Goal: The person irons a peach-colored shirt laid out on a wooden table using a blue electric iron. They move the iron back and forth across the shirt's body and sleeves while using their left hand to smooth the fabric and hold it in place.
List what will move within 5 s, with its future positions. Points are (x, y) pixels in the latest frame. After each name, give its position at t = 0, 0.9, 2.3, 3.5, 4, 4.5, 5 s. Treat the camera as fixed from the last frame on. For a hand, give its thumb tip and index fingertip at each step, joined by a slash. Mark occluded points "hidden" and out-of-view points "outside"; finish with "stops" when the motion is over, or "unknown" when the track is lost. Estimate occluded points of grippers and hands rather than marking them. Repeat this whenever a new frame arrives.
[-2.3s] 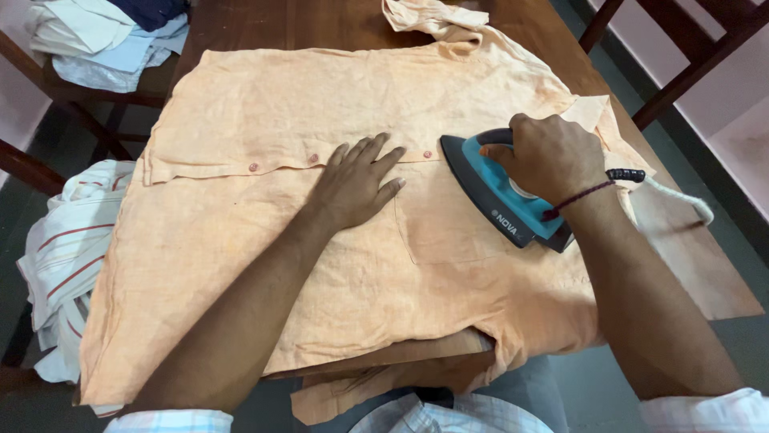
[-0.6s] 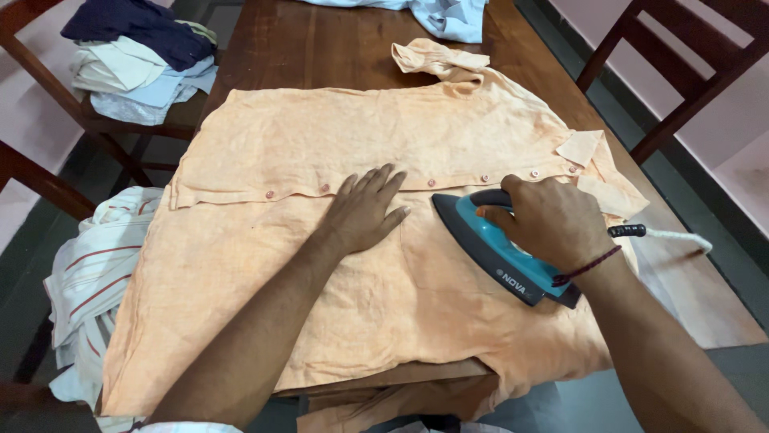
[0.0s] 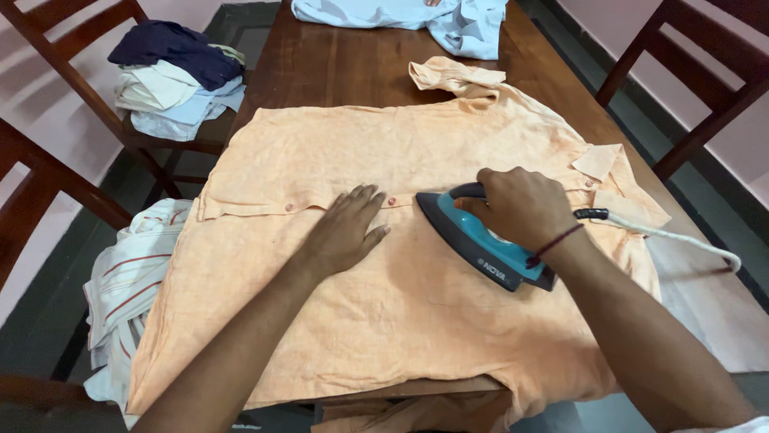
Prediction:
blue and black electric iron: (484, 238) (479, 242) (448, 283) (324, 265) (349, 289) (407, 281) (452, 266)
left hand: (386, 229)/(381, 194) (400, 255)/(383, 203) (316, 274)/(318, 236) (243, 297)/(229, 259) (237, 301)/(224, 260) (235, 302)/(222, 262) (262, 281)/(257, 248)
right hand: (457, 207)/(491, 200) (449, 210)/(477, 202) (417, 265)/(440, 245) (287, 254)/(308, 227) (313, 280)/(340, 254) (370, 265)/(393, 241) (420, 245)/(442, 225)

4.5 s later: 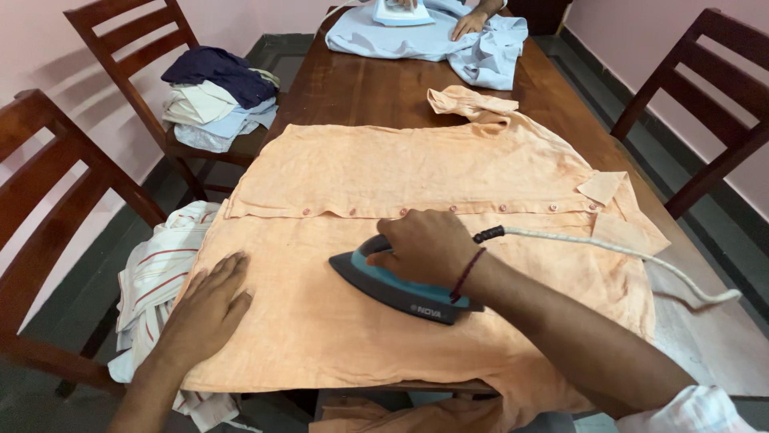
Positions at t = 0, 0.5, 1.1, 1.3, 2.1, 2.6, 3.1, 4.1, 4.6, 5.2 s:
blue and black electric iron: (405, 279) (447, 269) (455, 270) (464, 270) (542, 265) (541, 249) (520, 235) (425, 167) (401, 166) (337, 171)
left hand: (248, 293)/(240, 257) (274, 275)/(272, 246) (359, 293)/(351, 255) (359, 292)/(352, 254) (363, 287)/(356, 249) (384, 269)/(379, 235) (379, 256)/(374, 220) (383, 229)/(378, 199) (382, 228)/(374, 200) (362, 233)/(355, 201)
right hand: (372, 262)/(394, 243) (419, 247)/(441, 231) (427, 246)/(453, 234) (437, 245)/(463, 230) (516, 231)/(542, 222) (516, 215)/(545, 215) (494, 201)/(527, 203) (410, 158)/(417, 147) (383, 154)/(393, 146) (313, 159)/(326, 147)

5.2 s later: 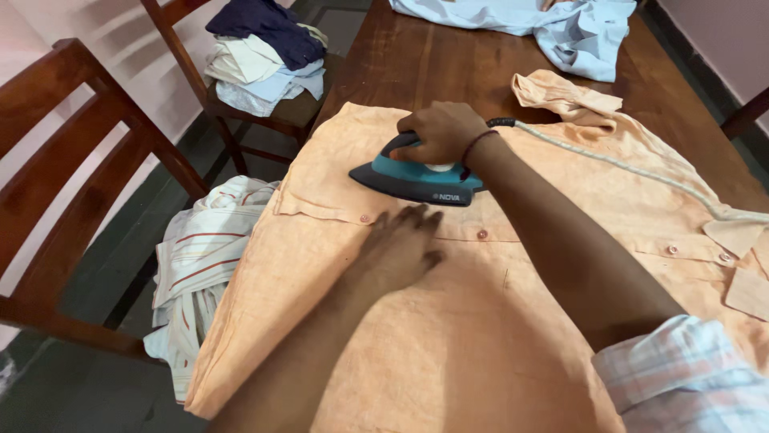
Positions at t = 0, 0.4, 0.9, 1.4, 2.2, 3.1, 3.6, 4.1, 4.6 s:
blue and black electric iron: (421, 174) (399, 174) (381, 173) (478, 185) (559, 200) (658, 215) (651, 216) (636, 213) (625, 190)
left hand: (441, 256)/(435, 213) (373, 233)/(360, 199) (366, 233)/(357, 201) (362, 236)/(356, 205) (487, 255)/(483, 217) (482, 258)/(480, 222) (516, 272)/(515, 233) (577, 275)/(576, 235) (578, 276)/(582, 238)
right hand: (395, 157)/(410, 142) (371, 156)/(387, 142) (352, 158)/(367, 138) (452, 167)/(472, 156) (535, 180)/(562, 173) (634, 193)/(661, 187) (627, 195)/(660, 194) (612, 190)/(643, 188) (606, 166)/(632, 161)

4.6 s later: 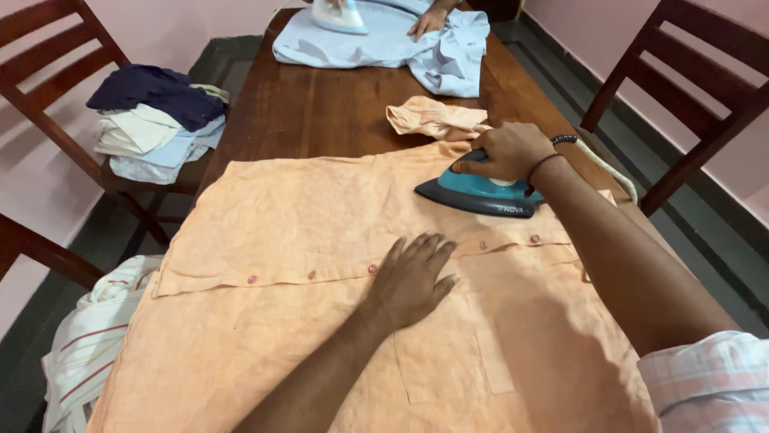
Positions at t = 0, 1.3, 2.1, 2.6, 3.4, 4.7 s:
blue and black electric iron: (481, 189) (479, 194) (434, 190) (428, 182) (406, 224) (364, 227)
left hand: (454, 279)/(450, 242) (455, 282)/(449, 244) (407, 290)/(401, 249) (353, 293)/(347, 254) (336, 305)/(335, 268) (307, 309)/(298, 265)
right hand: (456, 173)/(481, 161) (450, 179)/(473, 169) (404, 173)/(436, 164) (398, 161)/(427, 154) (373, 209)/(409, 194) (324, 211)/(361, 199)

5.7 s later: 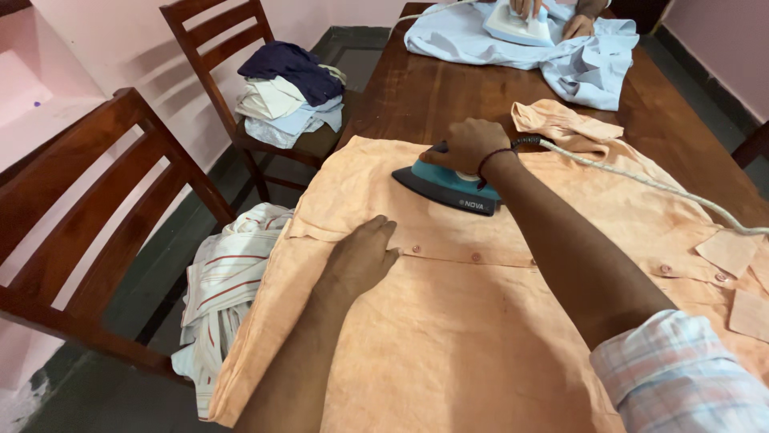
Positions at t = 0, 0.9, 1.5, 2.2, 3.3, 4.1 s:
blue and black electric iron: (449, 184) (427, 206) (416, 194) (397, 192) (448, 221) (536, 227)
left hand: (398, 251)/(392, 223) (363, 273)/(353, 235) (355, 271)/(342, 234) (352, 272)/(340, 235) (351, 272)/(340, 236) (361, 267)/(366, 231)
right hand: (423, 161)/(455, 154) (397, 183)/(429, 175) (387, 170)/(421, 163) (365, 170)/(400, 159) (415, 201)/(447, 192) (504, 199)/(535, 193)

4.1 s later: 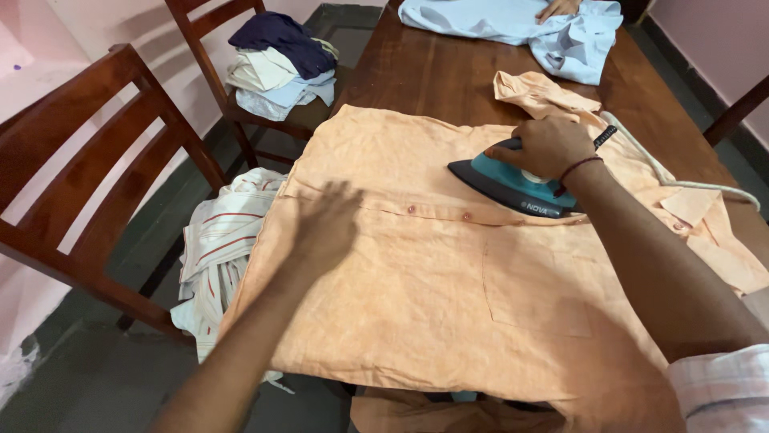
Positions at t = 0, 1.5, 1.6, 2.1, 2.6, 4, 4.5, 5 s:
blue and black electric iron: (517, 183) (592, 183) (596, 182) (582, 242) (567, 255) (584, 269) (536, 296) (508, 295)
left hand: (356, 222)/(360, 189) (456, 232)/(447, 195) (456, 231)/(446, 194) (456, 231)/(447, 193) (461, 227)/(451, 190) (468, 253)/(466, 214) (417, 300)/(408, 249) (367, 308)/(363, 259)
right hand: (488, 156)/(517, 153) (573, 159)/(600, 154) (577, 158)/(604, 150) (560, 218)/(588, 210) (543, 235)/(575, 230) (560, 247)/(589, 240) (504, 280)/(547, 270) (476, 276)/(516, 264)

